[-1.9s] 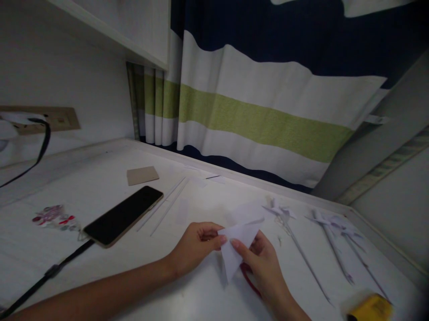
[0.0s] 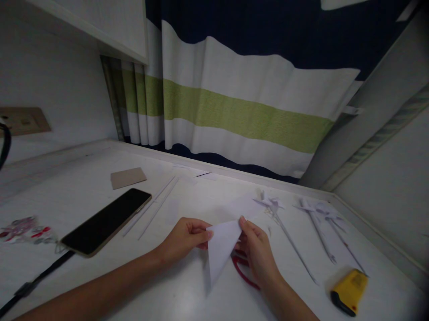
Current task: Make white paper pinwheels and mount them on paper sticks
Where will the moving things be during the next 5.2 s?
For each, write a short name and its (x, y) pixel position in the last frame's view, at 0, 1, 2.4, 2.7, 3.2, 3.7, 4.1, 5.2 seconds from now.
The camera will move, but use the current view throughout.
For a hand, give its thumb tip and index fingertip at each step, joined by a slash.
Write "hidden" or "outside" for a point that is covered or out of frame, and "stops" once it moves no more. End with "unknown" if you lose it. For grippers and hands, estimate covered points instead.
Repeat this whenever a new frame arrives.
folded white paper: (221, 243) (222, 244) (219, 242) (219, 239) (219, 235) (218, 235) (218, 236) (216, 229)
left hand: (216, 235)/(219, 233) (216, 236)/(219, 233) (215, 229)/(217, 227) (213, 228)/(215, 224) (212, 225)/(214, 222) (211, 224)/(214, 220) (212, 226)/(215, 222) (208, 220)/(211, 215)
right hand: (239, 219)/(234, 230) (245, 217)/(235, 223) (226, 227)/(216, 250) (224, 230)/(214, 260) (215, 241)/(207, 276) (216, 245)/(206, 288) (210, 255)/(204, 292) (205, 263)/(204, 285)

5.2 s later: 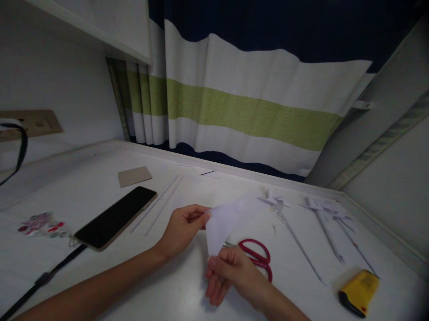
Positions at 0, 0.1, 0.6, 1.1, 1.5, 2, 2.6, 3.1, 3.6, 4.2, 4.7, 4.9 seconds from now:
folded white paper: (220, 226) (220, 224) (221, 227) (223, 231) (222, 235) (216, 237) (219, 237) (219, 238) (219, 240) (216, 239) (217, 233) (217, 235)
left hand: (212, 217)/(215, 212) (212, 216)/(214, 211) (212, 216)/(213, 215) (217, 220)/(218, 219) (216, 216)/(221, 223) (216, 221)/(220, 218) (219, 226)/(222, 219) (217, 224)/(220, 222) (218, 226)/(222, 224) (217, 222)/(218, 219) (214, 217)/(216, 214) (215, 219)/(217, 214)
right hand: (209, 258)/(208, 280) (209, 258)/(208, 280) (217, 244)/(215, 252) (230, 228)/(228, 225) (236, 235)/(227, 224) (233, 246)/(218, 230) (220, 238)/(219, 235) (218, 242)/(217, 236) (221, 236)/(220, 242) (224, 234)/(217, 235) (227, 233)/(220, 236) (228, 233)/(220, 240)

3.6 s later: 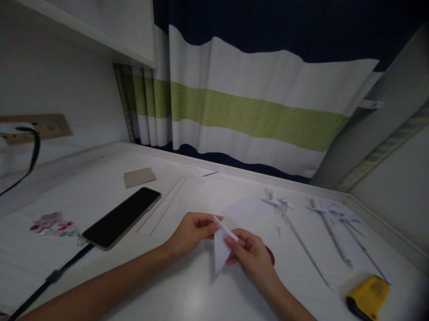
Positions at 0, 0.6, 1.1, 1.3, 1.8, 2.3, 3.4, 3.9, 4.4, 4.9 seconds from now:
folded white paper: (223, 242) (220, 240) (221, 234) (221, 236) (220, 235) (220, 236) (221, 228) (230, 241) (221, 246) (219, 245)
left hand: (222, 227)/(225, 225) (220, 223)/(222, 220) (218, 218)/(219, 215) (219, 220)/(220, 215) (218, 220)/(219, 216) (218, 219)/(219, 216) (216, 214)/(216, 211) (225, 233)/(227, 227) (225, 233)/(226, 234) (223, 231)/(221, 232)
right hand: (225, 237)/(224, 243) (228, 235)/(221, 237) (231, 235)/(224, 238) (232, 234)/(224, 241) (231, 235)/(229, 235) (232, 230)/(230, 233) (242, 218)/(239, 216) (234, 235)/(231, 244) (230, 243)/(227, 250) (230, 240)/(228, 248)

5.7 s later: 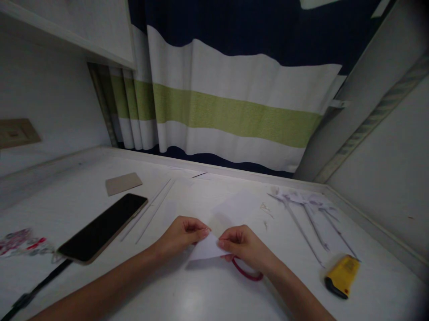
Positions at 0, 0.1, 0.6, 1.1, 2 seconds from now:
folded white paper: (207, 248) (207, 248) (207, 245) (211, 261) (209, 256)
left hand: (211, 233)/(210, 236) (211, 233)/(210, 237) (208, 228)/(204, 238) (210, 241)/(209, 250) (211, 238)/(209, 246)
right hand: (216, 243)/(219, 252) (216, 244)/(219, 251) (215, 241)/(218, 249) (213, 246)/(217, 262) (214, 244)/(215, 253)

